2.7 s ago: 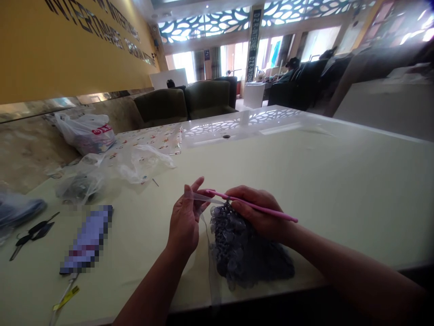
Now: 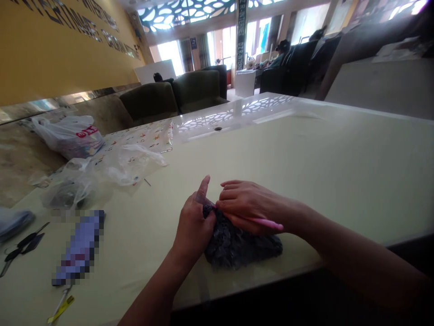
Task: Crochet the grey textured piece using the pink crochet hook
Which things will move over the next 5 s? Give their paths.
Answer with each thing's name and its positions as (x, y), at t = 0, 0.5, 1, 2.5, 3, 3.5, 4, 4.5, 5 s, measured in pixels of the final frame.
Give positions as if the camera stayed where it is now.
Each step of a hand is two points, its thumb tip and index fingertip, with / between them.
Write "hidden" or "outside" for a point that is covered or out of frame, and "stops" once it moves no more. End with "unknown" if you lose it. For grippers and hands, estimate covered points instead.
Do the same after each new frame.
pink crochet hook: (250, 218) (228, 224) (252, 227) (241, 202) (245, 196) (240, 216) (238, 207) stops
grey textured crochet piece: (237, 240) (228, 236) (234, 242) (233, 243) (234, 235) (240, 241) (237, 241) (229, 243) (230, 243)
sheer grey ribbon yarn: (202, 276) (200, 269) (201, 271) (197, 273) (190, 268) (200, 271) (199, 269) (194, 276) (193, 275)
left hand: (212, 210)/(207, 176) (214, 201)/(196, 177) (214, 212)/(209, 180) (217, 205)/(214, 184) (193, 186)/(200, 177) (218, 201)/(197, 175) (213, 205)/(189, 172) (209, 203)/(188, 169) (209, 200)/(183, 168)
right hand: (224, 215)/(233, 221) (216, 204)/(217, 212) (218, 212)/(214, 210) (218, 202)/(214, 203) (221, 194)/(218, 195) (218, 200)/(221, 205) (217, 207)/(213, 207) (218, 203)/(215, 202) (214, 205)/(211, 203)

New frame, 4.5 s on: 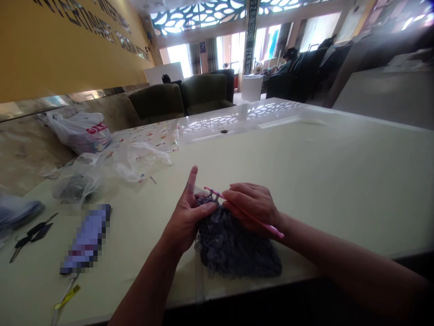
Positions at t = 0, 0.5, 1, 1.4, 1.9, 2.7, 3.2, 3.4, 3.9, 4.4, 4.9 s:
pink crochet hook: (244, 212) (244, 211) (245, 214) (245, 211) (241, 209) (239, 209) (243, 221) (242, 222) (240, 212) (241, 212) (242, 220)
left hand: (217, 203)/(196, 168) (216, 199)/(191, 168) (202, 188)/(191, 171) (210, 194)/(191, 170) (219, 202)/(204, 172) (221, 204)/(190, 167) (199, 186)/(191, 171) (201, 186)/(193, 173) (216, 201)/(197, 169) (223, 207)/(197, 170) (223, 210)/(198, 171)
right hand: (225, 203)/(222, 202) (221, 204)/(218, 203) (224, 211)/(218, 210) (223, 206)/(219, 206) (224, 198)/(222, 196) (220, 204)/(217, 203) (223, 212)/(216, 209) (223, 213)/(216, 212) (221, 207)/(217, 199) (222, 209)/(217, 204) (220, 212)/(217, 207)

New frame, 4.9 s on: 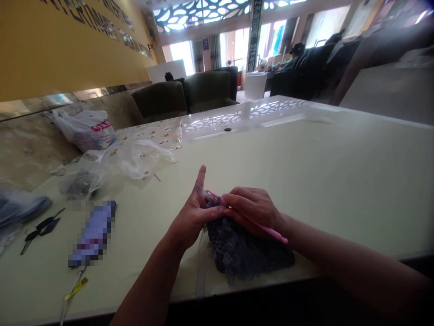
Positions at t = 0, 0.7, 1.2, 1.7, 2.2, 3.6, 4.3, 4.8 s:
pink crochet hook: (248, 217) (248, 211) (252, 226) (265, 204) (264, 194) (213, 187) (217, 170) (234, 199)
grey textured crochet piece: (244, 246) (249, 251) (248, 256) (228, 249) (234, 250) (222, 224) (216, 219) (219, 231)
sheer grey ribbon yarn: (201, 270) (200, 271) (200, 276) (181, 280) (183, 278) (189, 269) (178, 272) (181, 258)
left hand: (228, 207)/(202, 168) (230, 211)/(205, 171) (227, 210)/(211, 170) (210, 206)/(213, 171) (219, 207)/(218, 174) (189, 179)/(193, 192) (188, 166)/(194, 183) (208, 189)/(203, 163)
right hand: (224, 209)/(222, 204) (226, 212)/(232, 215) (227, 221)/(232, 215) (243, 201)/(249, 213) (243, 191)/(247, 205) (231, 207)/(255, 206) (203, 200)/(201, 185) (211, 187)/(212, 192)

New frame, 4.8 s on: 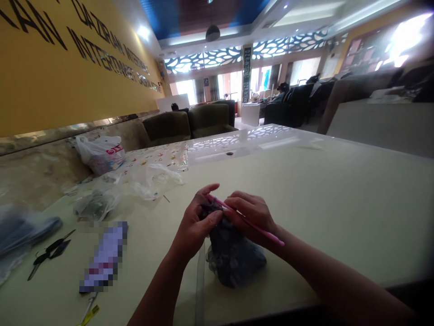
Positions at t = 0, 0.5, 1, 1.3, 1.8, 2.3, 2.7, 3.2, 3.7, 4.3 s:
pink crochet hook: (245, 219) (250, 219) (264, 209) (258, 218) (252, 210) (263, 220) (264, 219) (260, 225) (245, 239) (257, 233)
grey textured crochet piece: (234, 250) (239, 250) (239, 238) (241, 248) (223, 237) (229, 243) (228, 244) (227, 240) (230, 249) (228, 265)
sheer grey ribbon yarn: (201, 276) (203, 290) (215, 196) (205, 277) (197, 279) (200, 283) (198, 289) (196, 286) (202, 287) (206, 315)
left hand: (222, 210)/(216, 187) (230, 217)/(227, 197) (208, 198)/(207, 184) (227, 214)/(216, 184) (217, 216)/(204, 179) (227, 223)/(208, 181) (224, 225)/(211, 183) (219, 219)/(210, 184) (227, 215)/(203, 186) (221, 225)/(210, 189)
right hand: (225, 209)/(226, 213) (229, 206)/(225, 207) (243, 198)/(238, 199) (237, 206)/(233, 206) (233, 204)/(229, 209) (238, 212)/(232, 214) (238, 221)/(237, 229) (235, 218)/(240, 229) (230, 216)/(240, 233) (232, 227)/(240, 232)

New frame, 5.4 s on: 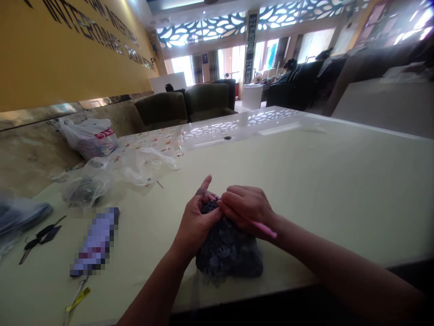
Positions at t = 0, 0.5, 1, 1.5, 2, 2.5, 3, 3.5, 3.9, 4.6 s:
pink crochet hook: (244, 217) (254, 216) (248, 217) (259, 204) (252, 211) (247, 210) (244, 206) (246, 213) (246, 207) (248, 203)
grey textured crochet piece: (228, 248) (215, 250) (226, 255) (231, 238) (230, 260) (224, 236) (225, 237) (225, 242) (228, 240) (228, 239)
sheer grey ribbon yarn: (195, 292) (199, 194) (197, 297) (187, 272) (191, 280) (188, 275) (187, 276) (189, 280) (188, 274) (188, 269)
left hand: (226, 206)/(213, 179) (209, 208)/(211, 178) (225, 213)/(225, 189) (207, 191)/(215, 186) (219, 214)/(203, 171) (210, 201)/(200, 173) (218, 214)/(203, 174) (212, 201)/(203, 177) (222, 216)/(208, 178) (220, 215)/(208, 178)
right hand: (221, 202)/(232, 213) (227, 205)/(235, 216) (224, 208)/(229, 213) (232, 195)/(229, 198) (228, 203)/(224, 205) (226, 197)/(227, 201) (225, 195)/(226, 200) (226, 201)/(226, 205) (227, 197)/(227, 202) (228, 194)/(228, 201)

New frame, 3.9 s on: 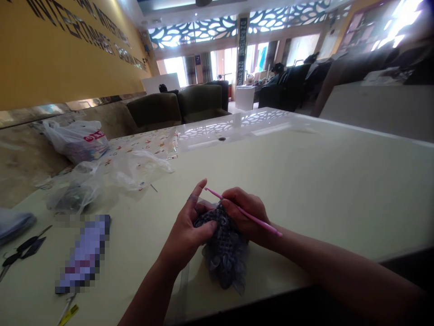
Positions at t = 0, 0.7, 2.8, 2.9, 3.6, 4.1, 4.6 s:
pink crochet hook: (243, 211) (245, 206) (260, 171) (263, 169) (281, 166) (269, 172) (269, 174)
grey textured crochet piece: (225, 246) (225, 245) (247, 199) (248, 196) (262, 191) (261, 201) (262, 203)
sheer grey ribbon yarn: (185, 285) (185, 280) hidden hidden outside outside (205, 215)
right hand: (223, 201)/(224, 206) (224, 198)/(224, 205) (244, 163)/(245, 171) (246, 160)/(247, 168) (262, 159)/(263, 165) (255, 161)/(253, 168) (254, 163)/(254, 171)

